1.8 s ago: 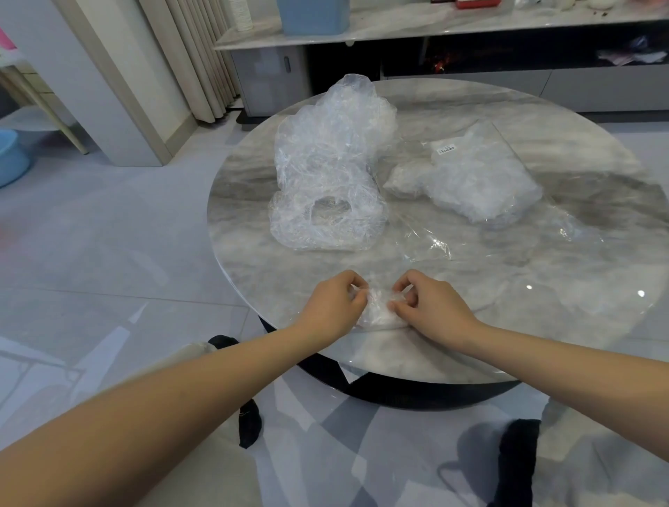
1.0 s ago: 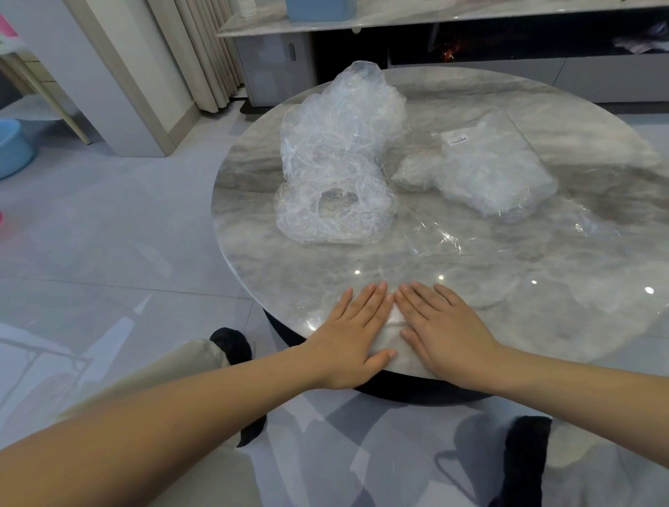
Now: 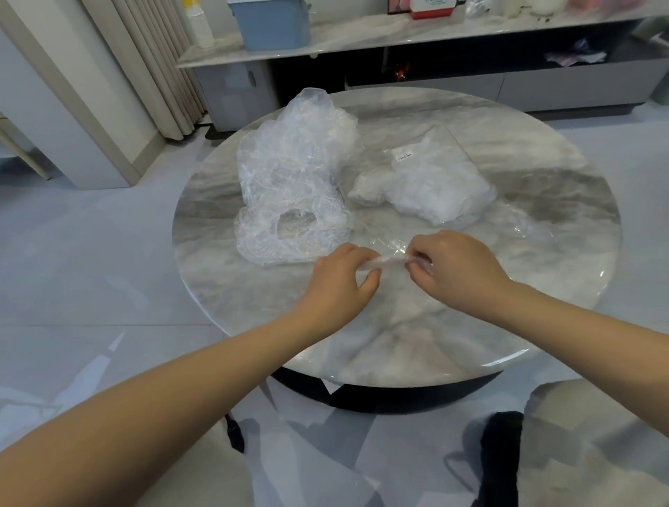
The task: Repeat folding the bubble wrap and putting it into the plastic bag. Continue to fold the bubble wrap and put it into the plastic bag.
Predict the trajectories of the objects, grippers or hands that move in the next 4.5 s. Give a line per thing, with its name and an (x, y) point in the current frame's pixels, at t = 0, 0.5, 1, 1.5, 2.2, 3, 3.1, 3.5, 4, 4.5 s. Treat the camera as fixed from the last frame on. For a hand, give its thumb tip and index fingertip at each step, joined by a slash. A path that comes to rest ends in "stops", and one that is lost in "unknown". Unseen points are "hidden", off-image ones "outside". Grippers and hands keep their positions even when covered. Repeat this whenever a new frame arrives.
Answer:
clear crinkled plastic wrap: (391, 261) (430, 245) (439, 256) (444, 219) (437, 197) hidden hidden hidden hidden hidden
clear crinkled plastic wrap: (294, 230) (294, 230) (294, 230) (294, 230) (294, 230) (294, 230) (294, 230) (294, 230) (287, 242) (305, 264)
clear plastic bag with label: (437, 204) (437, 201) (443, 201) (442, 205) (422, 203) (426, 191) stops
left hand: (377, 266)/(380, 256) (401, 258)/(399, 229) (399, 216)/(395, 219) (400, 232)/(395, 234) (392, 263)/(406, 247) (394, 231)/(394, 225) (406, 230)/(398, 222) (353, 253)/(345, 234) (318, 282)/(322, 270) (330, 296)/(336, 292)
right hand: (407, 254)/(409, 258) (449, 236)/(464, 238) (445, 250)/(451, 253) (447, 216)/(448, 215) (419, 214)/(430, 187) (423, 240)/(434, 206) (423, 245)/(430, 212) (391, 266)/(389, 250) (356, 301)/(336, 266) (352, 302)/(328, 257)

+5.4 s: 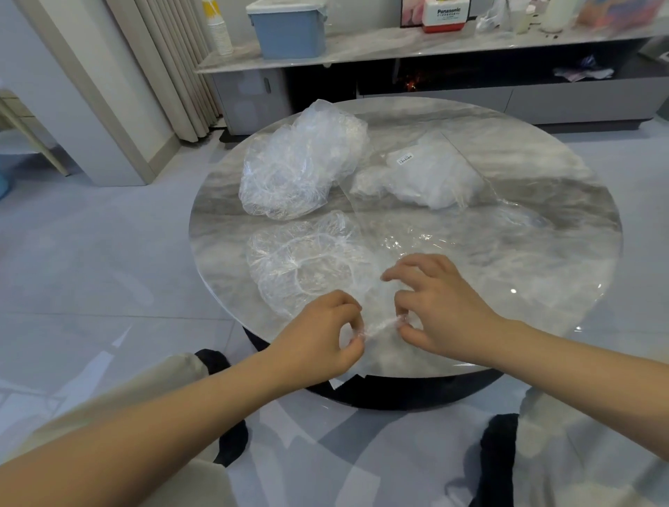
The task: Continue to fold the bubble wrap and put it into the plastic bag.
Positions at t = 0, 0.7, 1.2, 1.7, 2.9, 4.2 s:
clear crinkled plastic wrap: (366, 319) (385, 320) (382, 320) (396, 339) (366, 325) (370, 328)
left hand: (364, 329)/(363, 330) (350, 299)/(348, 306) (332, 333)/(331, 313) (384, 361)/(393, 311) (350, 304)/(340, 324) (376, 372)/(385, 318)
right hand: (400, 325)/(410, 321) (409, 313)/(447, 329) (408, 319)/(415, 297) (422, 335)/(411, 326) (381, 320)/(415, 336) (393, 330)/(392, 326)

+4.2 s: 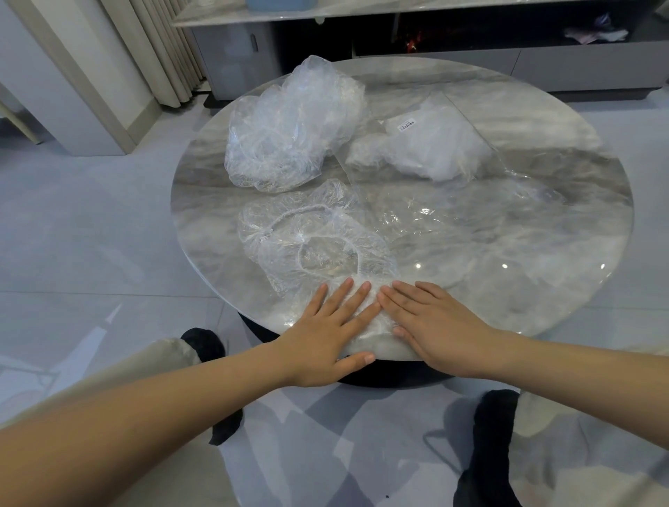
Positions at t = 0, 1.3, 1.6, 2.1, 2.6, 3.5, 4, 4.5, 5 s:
clear crinkled plastic wrap: (368, 312) (369, 300) (382, 303) (377, 315) (374, 288) (429, 205) (442, 239) (449, 214) (442, 191)
left hand: (372, 353)/(382, 298) (356, 293)/(356, 278) (367, 315)/(375, 290) (380, 347)/(381, 290) (369, 280)/(379, 274) (399, 205)/(412, 199) (414, 234)/(407, 197) (402, 197)/(403, 198) (394, 201)/(393, 202)
right hand: (390, 310)/(389, 305) (371, 296)/(382, 275) (385, 299)/(378, 280) (380, 312)/(390, 303) (376, 289)/(381, 281) (441, 194)/(451, 203) (446, 223)/(460, 223) (456, 208)/(436, 219) (443, 166)/(451, 180)

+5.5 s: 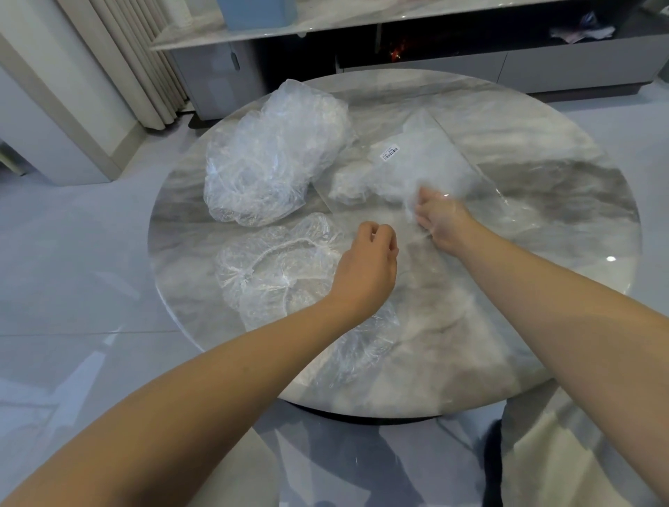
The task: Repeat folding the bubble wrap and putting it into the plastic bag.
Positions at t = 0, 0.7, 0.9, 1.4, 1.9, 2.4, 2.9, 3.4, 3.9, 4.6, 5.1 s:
clear crinkled plastic wrap: (418, 205) (426, 219) stops
clear crinkled plastic wrap: (326, 324) (326, 324) (326, 324) (323, 340) (304, 374) (308, 377) (305, 367) (311, 381) (327, 371) (325, 371) (345, 376)
left hand: (389, 248)/(387, 247) (403, 268)/(391, 250) (384, 291)/(372, 271) (348, 378)/(339, 351) (312, 390)/(302, 373) (282, 334)/(275, 353) (275, 317)/(258, 322) (310, 361)/(303, 333) (344, 407)/(349, 339) (325, 339)/(307, 363) (333, 368)/(343, 335)
right hand: (413, 216)/(415, 195) (435, 282)/(431, 260) (417, 294)/(407, 267) (371, 378)/(349, 341) (350, 360)/(356, 362) (355, 329)/(359, 339) (353, 332)/(361, 318) (374, 397)/(330, 361) (352, 360)/(381, 380) (345, 353)/(371, 359) (347, 334)/(367, 346)

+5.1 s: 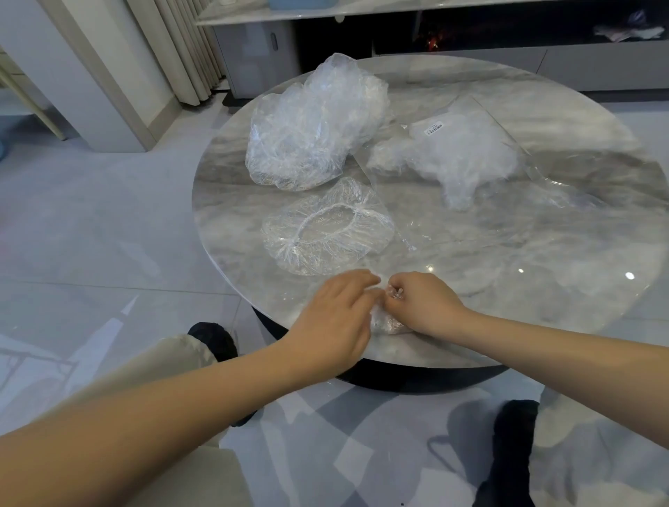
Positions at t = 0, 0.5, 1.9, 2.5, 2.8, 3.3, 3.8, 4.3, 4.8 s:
clear crinkled plastic wrap: (384, 309) (377, 313) (370, 302) (385, 293) (418, 256) (463, 205) (467, 242) (482, 197) (476, 184)
clear plastic bag with label: (464, 174) (464, 174) (464, 174) (464, 174) (464, 174) (464, 174) (466, 170) (460, 175) (451, 170)
left hand: (365, 313)/(374, 288) (379, 347)/(376, 284) (358, 290)/(352, 282) (386, 285)/(372, 278) (410, 238)/(405, 232) (409, 227)/(414, 212) (427, 213)/(416, 210) (420, 226)/(413, 227) (409, 226)/(405, 230)
right hand: (377, 289)/(395, 302) (385, 305)/(384, 283) (375, 290)/(384, 274) (375, 287)/(372, 271) (417, 247)/(418, 245) (474, 207)/(474, 207) (470, 239)/(478, 238) (493, 199)/(506, 185) (459, 190)/(477, 165)

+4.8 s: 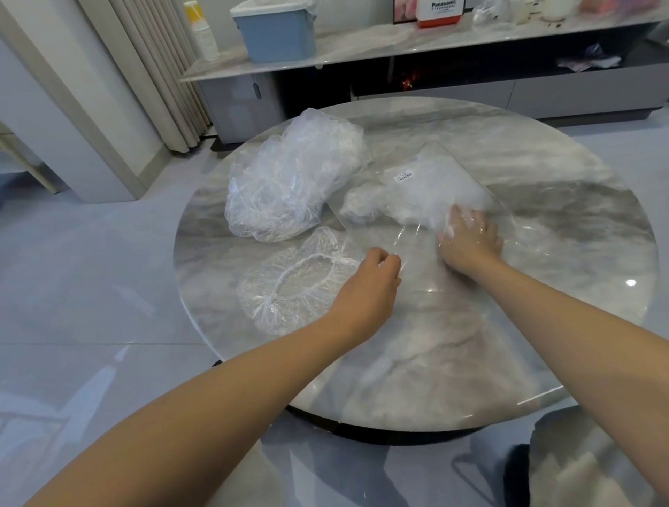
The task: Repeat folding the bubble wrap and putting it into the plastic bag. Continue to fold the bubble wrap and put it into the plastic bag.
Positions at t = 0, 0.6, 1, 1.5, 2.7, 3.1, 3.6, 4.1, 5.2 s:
clear crinkled plastic wrap: (456, 224) (484, 233) stops
clear crinkled plastic wrap: (300, 279) (300, 279) (300, 279) (300, 279) (353, 326) (350, 346) (365, 330) (379, 321) (365, 339)
clear plastic bag with label: (429, 213) (458, 201) (463, 209) stops
left hand: (391, 274)/(387, 279) (409, 246)/(395, 236) (376, 290)/(365, 269) (299, 341)/(292, 298) (330, 403)/(354, 333) (317, 346)/(330, 350) (338, 308)/(331, 305) (346, 290)/(334, 282) (399, 405)/(393, 322)
right hand: (440, 230)/(456, 204) (455, 252)/(472, 213) (430, 298)/(416, 251) (378, 333)/(357, 293) (398, 329)/(389, 343) (371, 340)/(388, 358) (397, 316)/(424, 336) (414, 308)/(427, 299) (389, 343)/(399, 361)

